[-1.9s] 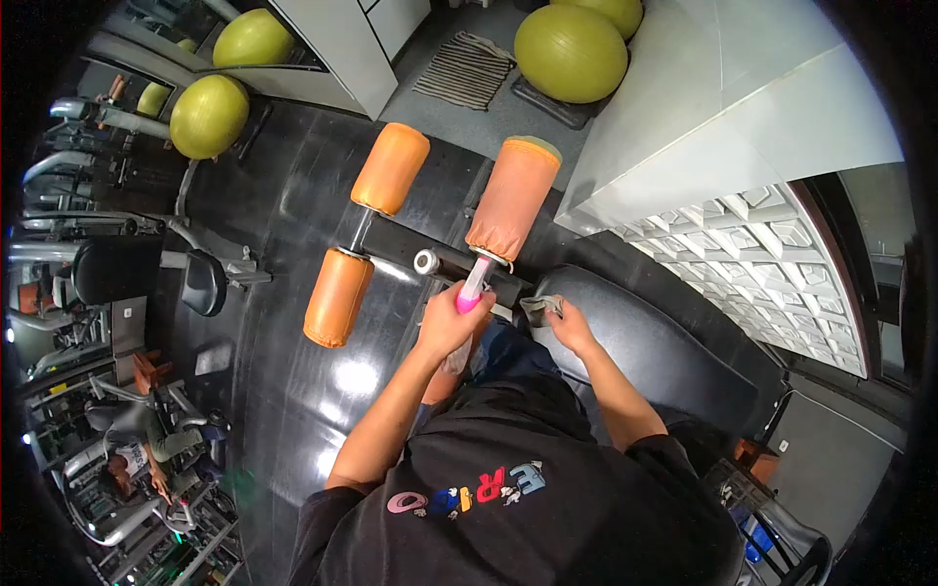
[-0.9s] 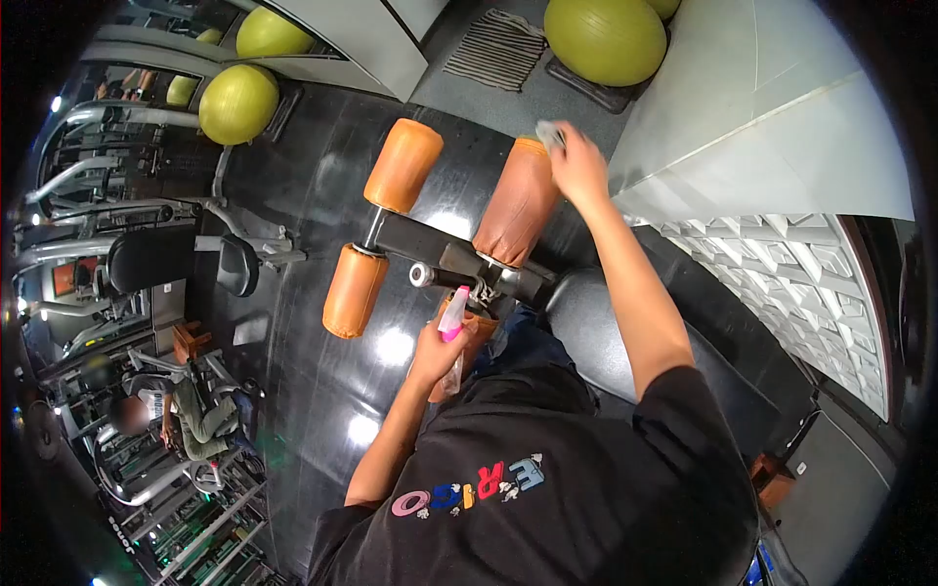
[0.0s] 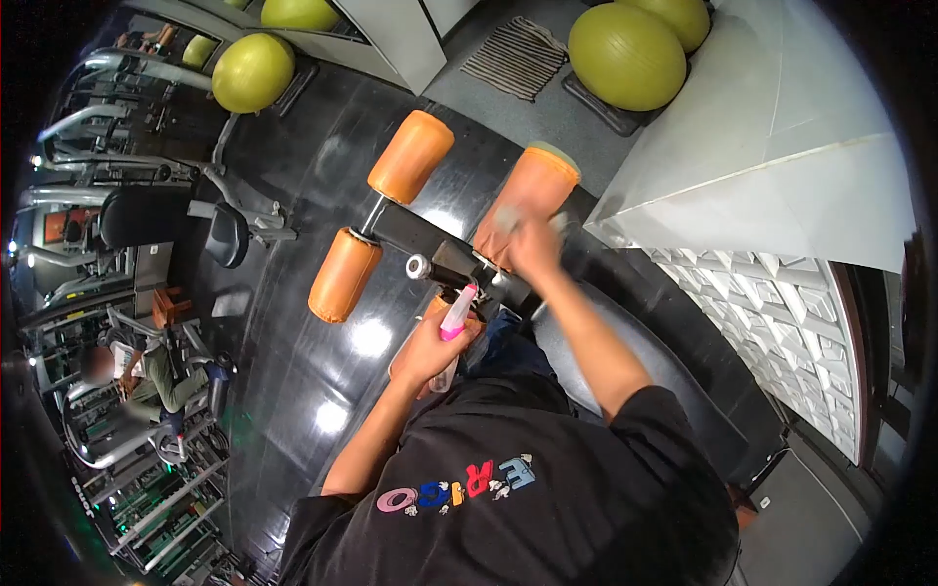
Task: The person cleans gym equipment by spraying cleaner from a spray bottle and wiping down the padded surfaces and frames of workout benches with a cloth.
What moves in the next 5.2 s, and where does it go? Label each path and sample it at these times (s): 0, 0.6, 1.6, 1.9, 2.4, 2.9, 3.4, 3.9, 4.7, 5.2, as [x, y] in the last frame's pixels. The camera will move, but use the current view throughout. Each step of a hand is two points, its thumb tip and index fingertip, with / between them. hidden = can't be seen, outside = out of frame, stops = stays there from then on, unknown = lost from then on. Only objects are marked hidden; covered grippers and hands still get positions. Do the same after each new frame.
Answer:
clear spray bottle with pink nozzle: [448, 335] [461, 325] [444, 344] [435, 345] [455, 342] [439, 343] [432, 353] [445, 354] [434, 357] [400, 374]
grey cleaning cloth: [513, 221] [599, 140] [556, 172] [535, 291] [537, 195] [592, 168] [529, 272] [525, 199] [548, 140] [559, 337]
left hand: [477, 330]/[469, 321] [487, 318]/[470, 312] [470, 339]/[458, 328] [459, 340]/[450, 327] [481, 342]/[468, 330] [461, 338]/[447, 329] [458, 352]/[447, 337] [472, 356]/[462, 341] [458, 360]/[446, 344] [419, 372]/[415, 361]
right hand: [520, 232]/[521, 213] [608, 134]/[614, 132] [541, 184]/[540, 166] [548, 288]/[546, 275] [538, 206]/[546, 199] [590, 168]/[598, 159] [537, 277]/[535, 264] [514, 210]/[517, 195] [553, 148]/[558, 138] [561, 338]/[559, 327]

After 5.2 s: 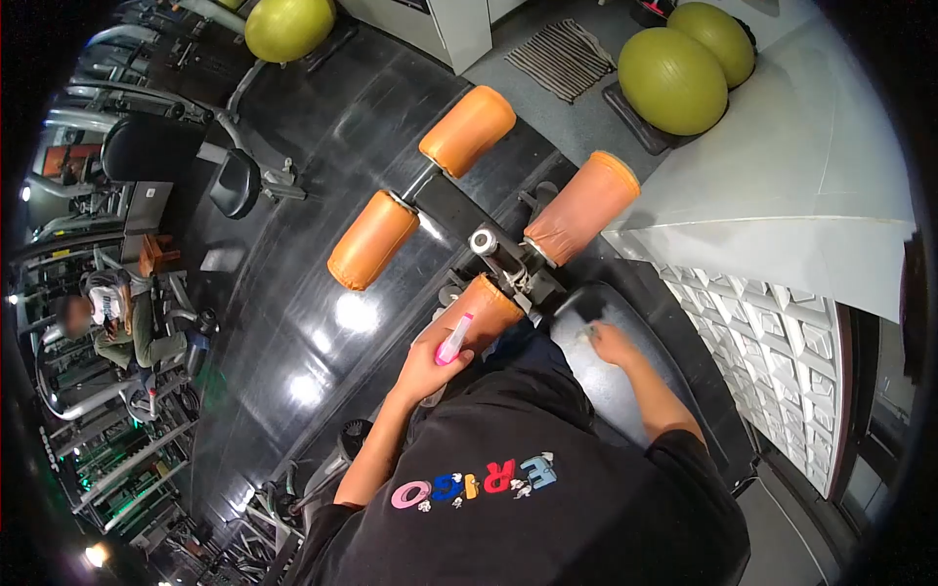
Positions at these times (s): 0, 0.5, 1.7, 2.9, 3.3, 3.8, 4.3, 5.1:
clear spray bottle with pink nozzle: [447, 353] [416, 354] [317, 337] [311, 329] [260, 299] [235, 268] [242, 281] [244, 285]
grey cleaning cloth: [588, 335] [517, 316] [406, 375] [396, 233] [346, 263] [380, 179] [328, 239] [405, 263]
left hand: [470, 354]/[463, 342] [436, 361]/[433, 337] [328, 322]/[327, 323] [326, 325]/[323, 319] [272, 301]/[271, 294] [245, 269]/[242, 262] [251, 285]/[251, 277] [253, 291]/[252, 279]
right hand: [590, 337]/[588, 326] [529, 322]/[524, 309] [415, 365]/[414, 355] [397, 232]/[402, 218] [347, 274]/[349, 259] [381, 191]/[387, 177] [331, 246]/[333, 233] [401, 259]/[416, 253]

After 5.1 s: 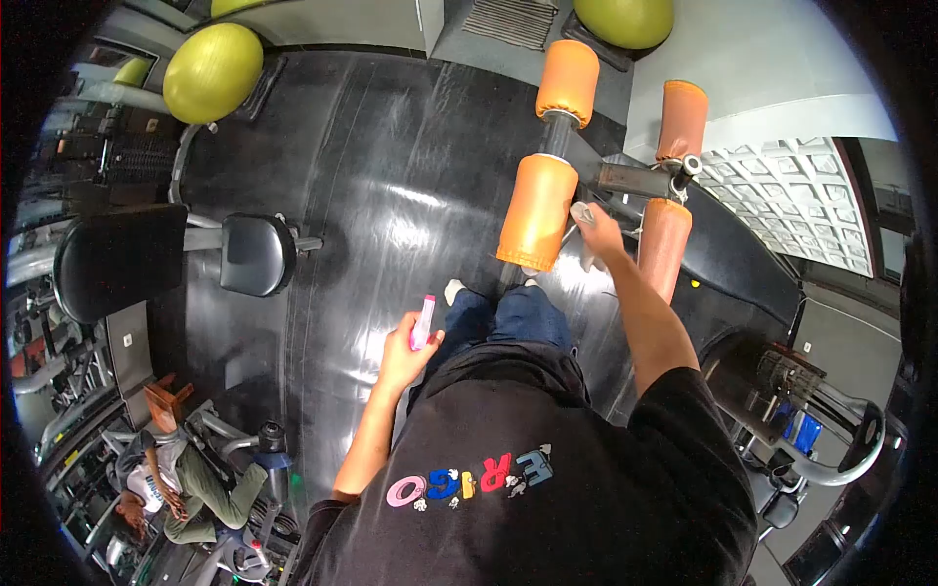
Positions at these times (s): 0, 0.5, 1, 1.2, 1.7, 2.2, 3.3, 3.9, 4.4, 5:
clear spray bottle with pink nozzle: [419, 335] [420, 319] [451, 308] [439, 326] [407, 289] [353, 267] [386, 260] [361, 261] [370, 254] [339, 244]
grey cleaning cloth: [583, 220] [538, 232] [552, 115] [509, 189] [496, 195] [600, 226] [540, 215] [549, 194] [560, 238] [513, 251]
left hand: [442, 334]/[425, 322] [444, 316]/[425, 305] [477, 303]/[453, 291] [466, 314]/[442, 306] [432, 287]/[414, 274] [374, 272]/[362, 258] [406, 272]/[399, 257] [384, 265]/[374, 253] [394, 258]/[385, 245] [364, 241]/[360, 232]
right hand: [581, 217]/[588, 207] [541, 240]/[539, 216] [558, 125]/[561, 117] [524, 196]/[520, 189] [506, 205]/[511, 196] [599, 221]/[607, 216] [540, 220]/[552, 209] [544, 198]/[554, 187] [558, 235]/[570, 221] [512, 259]/[519, 253]

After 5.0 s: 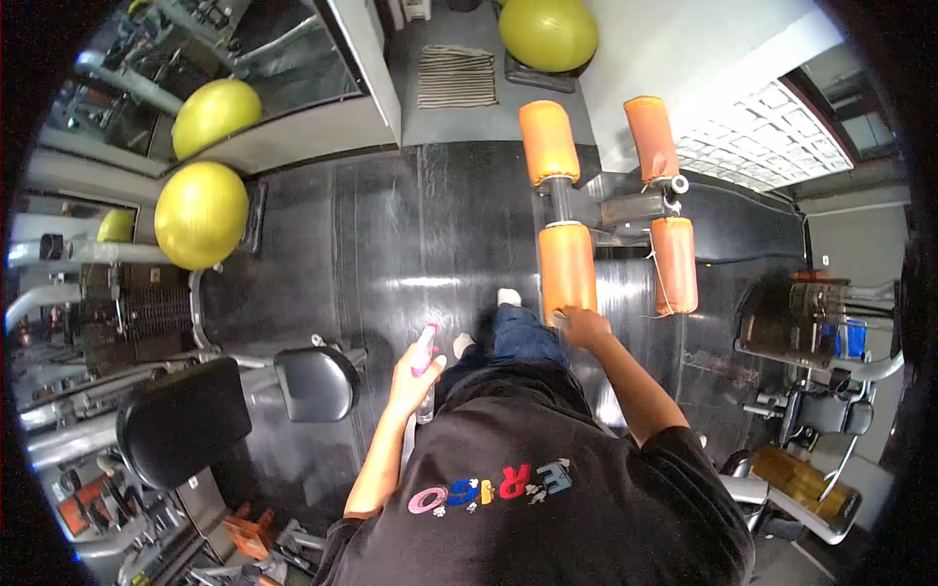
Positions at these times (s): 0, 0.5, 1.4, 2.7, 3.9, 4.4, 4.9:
clear spray bottle with pink nozzle: [422, 368] [489, 202] [443, 94] [528, 97] [564, 88] [588, 88] [580, 94]
grey cleaning cloth: [561, 318] [584, 292] [587, 111] [522, 202] [525, 150] [538, 113] [578, 112]
left hand: [445, 360]/[435, 351] [516, 198]/[495, 197] [465, 99]/[462, 97] [524, 108]/[537, 106] [556, 89]/[568, 105] [581, 96]/[589, 98] [574, 101]/[587, 117]
right hand: [563, 325]/[566, 317] [583, 296]/[588, 293] [585, 120]/[593, 115] [521, 202]/[524, 207] [528, 159]/[539, 175] [527, 112]/[541, 121] [567, 109]/[578, 117]

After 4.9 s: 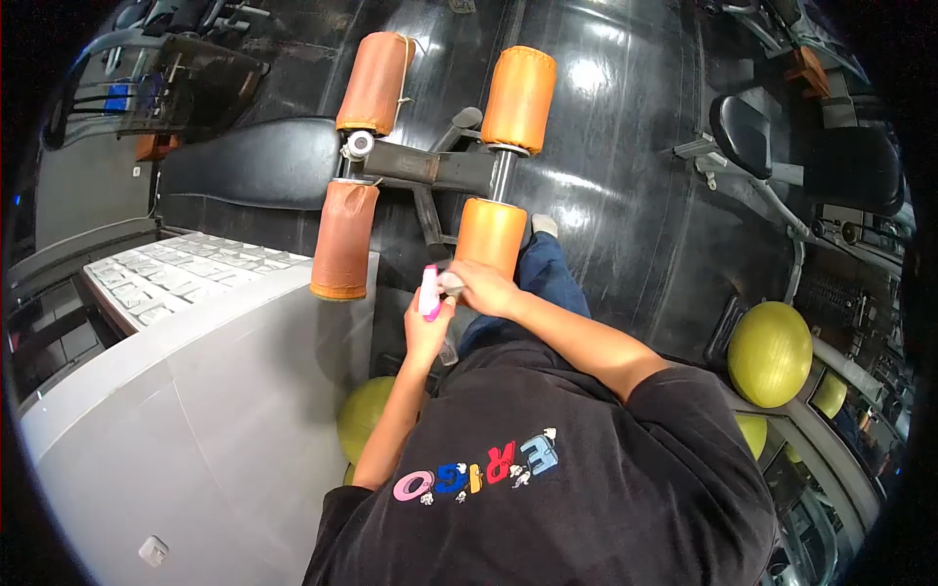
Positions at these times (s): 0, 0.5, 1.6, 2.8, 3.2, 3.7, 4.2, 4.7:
clear spray bottle with pink nozzle: [434, 312] [443, 314] [439, 342] [439, 318] [474, 309] [417, 301] [426, 248] [449, 213]
grey cleaning cloth: [451, 283] [539, 279] [491, 174] [481, 306] [559, 245] [462, 322] [539, 185] [538, 137]
left hand: [447, 302]/[434, 279] [467, 302]/[453, 302] [458, 333]/[446, 327] [457, 304]/[447, 292] [489, 298]/[487, 274] [431, 276]/[427, 277] [431, 215]/[433, 224] [445, 184]/[445, 206]
right hand: [465, 290]/[454, 276] [546, 272]/[539, 258] [499, 190]/[500, 171] [494, 314]/[480, 297] [568, 248]/[565, 232] [472, 321]/[464, 314] [545, 180]/[537, 178] [550, 133]/[539, 134]

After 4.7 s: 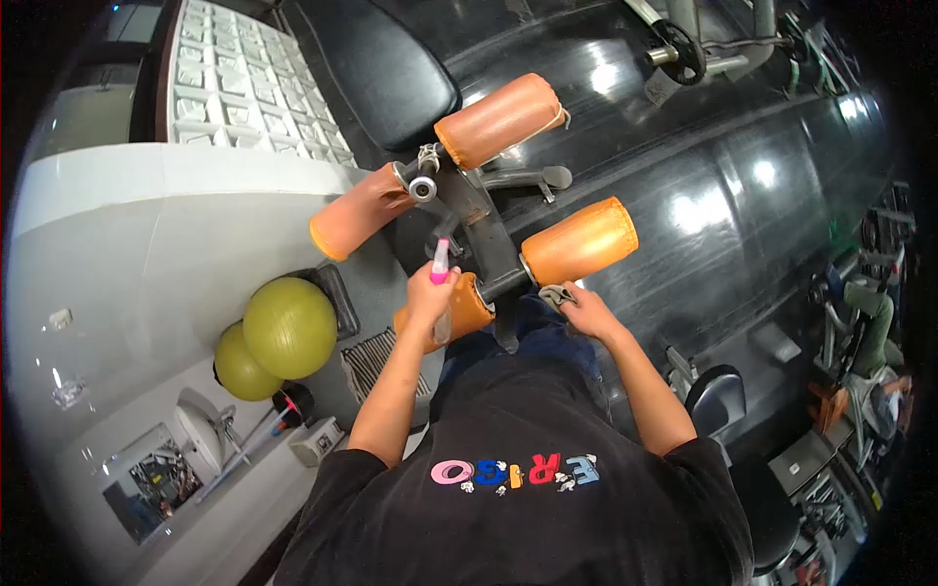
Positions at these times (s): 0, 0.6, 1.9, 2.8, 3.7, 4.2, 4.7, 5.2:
clear spray bottle with pink nozzle: [440, 289] [469, 334] [439, 330] stops
grey cleaning cloth: [554, 296] [572, 301] [462, 193] [457, 216] [484, 278] [488, 297] [498, 290] [529, 315]
left hand: [456, 267]/[443, 278] [490, 321]/[476, 330] [443, 309]/[447, 302] stops
right hand: [563, 304]/[559, 293] [580, 308]/[576, 298] [455, 195]/[454, 177] [464, 225]/[453, 217] [494, 281]/[478, 275] [504, 309]/[489, 292] [508, 302]/[498, 283] [537, 331]/[529, 308]

